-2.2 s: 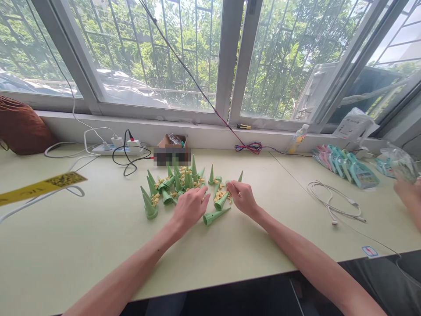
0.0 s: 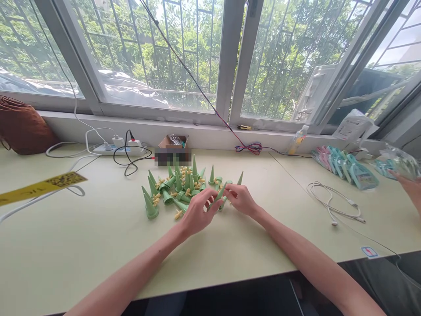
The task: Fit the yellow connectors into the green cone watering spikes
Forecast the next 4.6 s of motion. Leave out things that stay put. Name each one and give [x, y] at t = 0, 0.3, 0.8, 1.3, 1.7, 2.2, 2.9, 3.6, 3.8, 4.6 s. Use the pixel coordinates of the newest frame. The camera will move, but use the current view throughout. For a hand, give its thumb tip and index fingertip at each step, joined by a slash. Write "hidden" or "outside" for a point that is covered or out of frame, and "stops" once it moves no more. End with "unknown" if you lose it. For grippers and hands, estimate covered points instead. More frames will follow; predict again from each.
green cone watering spike: [218, 197] [209, 191] [207, 190] [208, 191] [207, 191] [209, 192] [209, 192] [204, 190] [206, 193] [207, 193]
left hand: [221, 200]/[217, 203] [213, 186]/[213, 193] [209, 183]/[213, 186] [213, 186]/[212, 190] [211, 185]/[212, 188] [212, 186]/[214, 187] [213, 187]/[215, 188] [215, 189]/[212, 194] [218, 193]/[213, 199] [217, 194]/[208, 204]

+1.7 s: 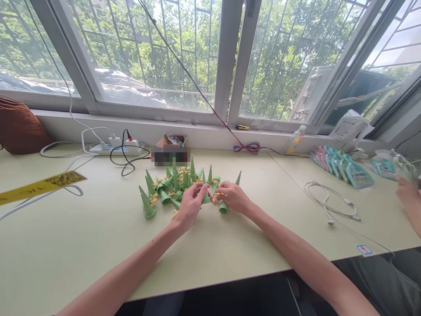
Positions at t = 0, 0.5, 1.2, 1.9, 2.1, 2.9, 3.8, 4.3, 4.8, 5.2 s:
left hand: [209, 185]/[210, 188] [210, 186]/[212, 187] [210, 187]/[212, 188] [213, 189]/[210, 194] [216, 193]/[211, 198] [214, 194]/[206, 204] [209, 185]/[210, 192] [206, 183]/[207, 189] [208, 185]/[210, 189] [209, 186]/[211, 189]
right hand: [217, 195]/[216, 198] [218, 196]/[216, 196] [219, 192]/[218, 197] [219, 189]/[219, 193] [218, 189]/[218, 193] [220, 188]/[219, 190] [221, 190]/[218, 192] [222, 191]/[218, 193] [219, 195]/[215, 198] [218, 196]/[213, 198]

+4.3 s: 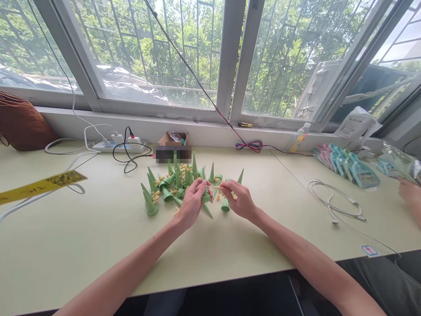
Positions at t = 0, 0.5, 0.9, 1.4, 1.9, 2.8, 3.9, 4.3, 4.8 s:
left hand: [208, 181]/[209, 187] [210, 182]/[212, 186] [211, 184]/[213, 187] [212, 184]/[212, 188] [214, 186]/[213, 189] [213, 185]/[212, 190] [213, 186]/[213, 190] stops
right hand: [224, 189]/[220, 191] [221, 193]/[217, 196] [220, 194]/[215, 196] [219, 195]/[215, 196] [219, 194]/[218, 199] [214, 199]/[217, 198] [216, 196]/[216, 197] [216, 196]/[218, 199] [217, 195]/[219, 201]

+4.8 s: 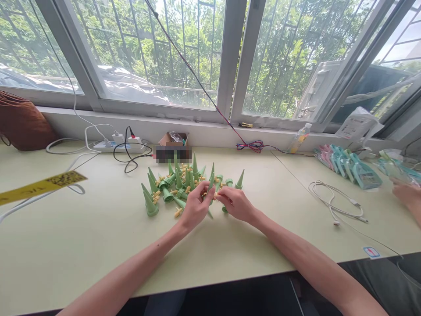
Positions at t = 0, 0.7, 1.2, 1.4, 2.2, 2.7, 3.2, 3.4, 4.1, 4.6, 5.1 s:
left hand: [216, 188]/[214, 193] [215, 187]/[213, 192] [215, 188]/[213, 192] [215, 188]/[213, 192] [216, 188]/[213, 192] [217, 190]/[217, 192] [216, 190]/[216, 194] [217, 190]/[215, 194] [214, 187]/[212, 192] [220, 196]/[219, 191] [219, 197]/[218, 198]

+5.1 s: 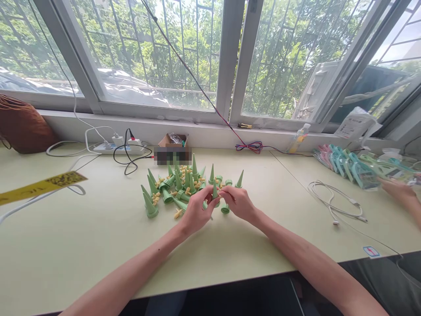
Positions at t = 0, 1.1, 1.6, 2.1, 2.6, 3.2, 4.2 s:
left hand: [218, 198]/[218, 199] [216, 190]/[217, 189] [218, 195]/[218, 191] [218, 194]/[217, 196] [214, 187]/[215, 190] [216, 190]/[217, 189] [219, 192]/[222, 188]
right hand: [222, 192]/[222, 200] [221, 194]/[215, 193] [222, 193]/[221, 199] [223, 192]/[227, 203] [219, 197]/[215, 193] [219, 197]/[219, 199] [220, 194]/[217, 193]

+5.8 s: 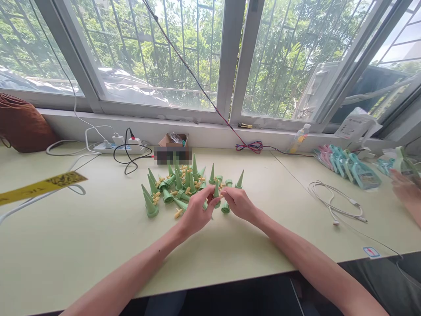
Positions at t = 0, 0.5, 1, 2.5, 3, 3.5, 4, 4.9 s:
left hand: [219, 197]/[218, 200] [217, 191]/[218, 190] [214, 188]/[217, 188] [220, 194]/[220, 193] [221, 201]/[221, 203] [216, 188]/[214, 193] [219, 195]/[218, 195] [215, 187]/[214, 191]
right hand: [224, 192]/[226, 203] [223, 191]/[223, 198] [224, 193]/[220, 195] [223, 193]/[228, 203] [222, 193]/[232, 204] [220, 196]/[219, 197] [221, 195]/[229, 204] [219, 198]/[218, 194]

